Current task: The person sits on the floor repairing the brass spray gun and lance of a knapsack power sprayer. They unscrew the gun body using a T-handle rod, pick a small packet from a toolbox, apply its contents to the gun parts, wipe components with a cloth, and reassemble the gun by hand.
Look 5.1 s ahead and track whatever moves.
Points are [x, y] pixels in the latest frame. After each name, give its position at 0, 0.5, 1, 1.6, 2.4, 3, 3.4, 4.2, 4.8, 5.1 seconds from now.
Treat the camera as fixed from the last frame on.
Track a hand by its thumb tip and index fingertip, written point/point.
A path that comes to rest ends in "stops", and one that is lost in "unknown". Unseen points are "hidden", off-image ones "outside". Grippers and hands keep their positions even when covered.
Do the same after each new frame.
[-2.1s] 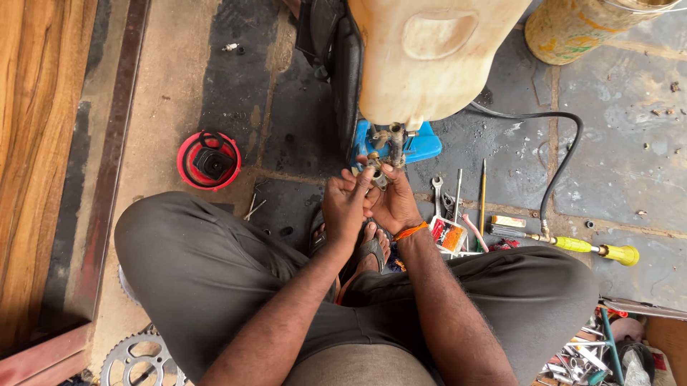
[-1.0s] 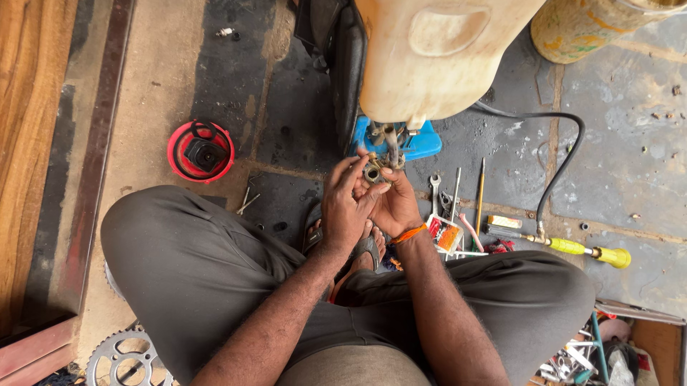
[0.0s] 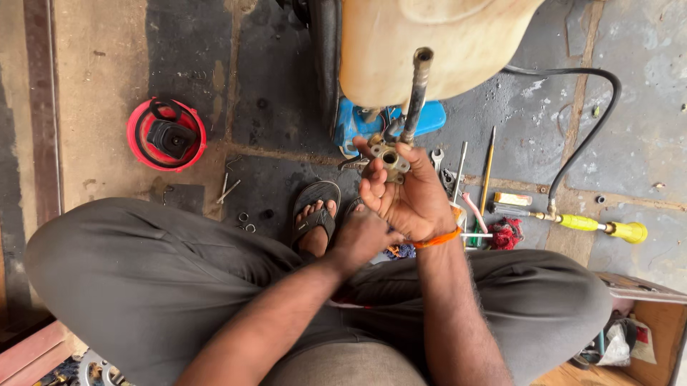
brass valve assembly with metal tube and red knob: [395, 153] [393, 152] [382, 141] [378, 143] [371, 150] [372, 150] [366, 153] [371, 157] [381, 154] [397, 160]
dark blue and orange cloth: [400, 251] [394, 248] [331, 189] [341, 189] [381, 225] [276, 137] [272, 145] stops
left hand: [403, 234]/[391, 202] [405, 218]/[400, 196] [345, 176]/[350, 161] [346, 178]/[339, 173] [393, 226]/[383, 214] [304, 146]/[260, 135] [357, 182]/[335, 146] [361, 186]/[340, 156] [316, 160]/[357, 120] [346, 142]/[349, 127]
right hand: [404, 146]/[358, 141] [401, 150]/[356, 141] [388, 143]/[355, 122] [384, 141]/[358, 122] [375, 144]/[351, 123] [355, 155]/[349, 150] [356, 157]/[342, 153] [354, 162]/[338, 141] [352, 168]/[347, 170] [374, 173]/[371, 172]

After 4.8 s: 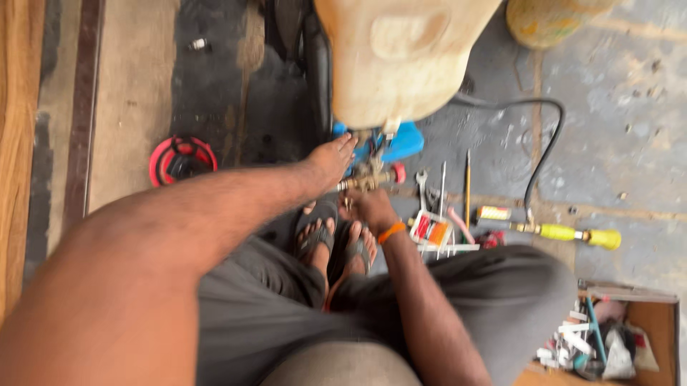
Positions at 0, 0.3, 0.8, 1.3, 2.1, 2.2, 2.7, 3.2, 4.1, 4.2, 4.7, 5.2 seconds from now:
brass valve assembly with metal tube and red knob: [370, 179] [386, 182] [420, 167] [420, 168] [406, 171] [401, 170] [400, 166] [395, 156] [363, 154] [362, 153] stops
knapsack sprayer with cream tank and blue base: [392, 60] [392, 60] [391, 53] [396, 58] [397, 55] [397, 55] [397, 55] [408, 57] [400, 73] [399, 72] [399, 78] [398, 72]
left hand: [313, 187]/[348, 151] [339, 172]/[341, 160] [375, 167]/[371, 162] [379, 156]/[377, 147] [387, 165]/[378, 172] [387, 158]/[386, 171] [369, 180]/[369, 167] [365, 188]/[369, 181] [342, 197]/[346, 186] [342, 196]/[345, 185] [342, 198]/[344, 188] [369, 168]/[320, 123]
right hand: [345, 193]/[341, 195] [365, 196]/[363, 196] [399, 177]/[410, 159] [405, 169]/[425, 151] [389, 176]/[407, 159] [390, 185]/[393, 172] [401, 173]/[397, 164] [385, 163]/[384, 148] [356, 148]/[365, 127] [354, 148]/[364, 129] [355, 141]/[356, 127] [349, 141]/[348, 132]

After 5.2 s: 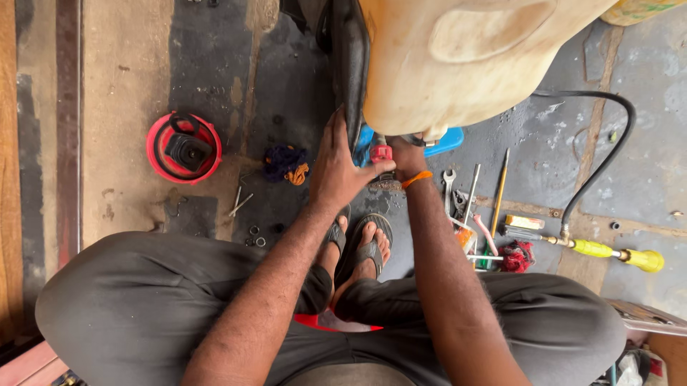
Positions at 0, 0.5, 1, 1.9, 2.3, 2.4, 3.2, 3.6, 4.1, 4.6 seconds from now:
brass valve assembly with metal tube and red knob: [383, 149] [392, 147] [393, 147] [393, 140] stops
dark blue and orange cloth: [286, 165] [286, 165] [286, 165] [286, 165] [322, 167] [336, 180] [300, 169] [350, 191] [397, 231] [406, 261]
left hand: [394, 167]/[341, 109] [401, 155]/[344, 107] [403, 155]/[349, 110] [327, 139]/[294, 122] [315, 145]/[315, 143] [329, 157]/[333, 156] [303, 155]/[311, 152] [345, 191]/[352, 185] [293, 177]/[290, 182] [246, 187]/[242, 189]
right hand: [373, 127]/[373, 115] [379, 133]/[377, 120] [386, 135]/[381, 132] [432, 164]/[429, 155] [370, 209]/[371, 185] [349, 202]/[346, 181] [323, 220]/[325, 190] [363, 198]/[365, 188] [395, 213]/[410, 209] [377, 229]/[393, 215]

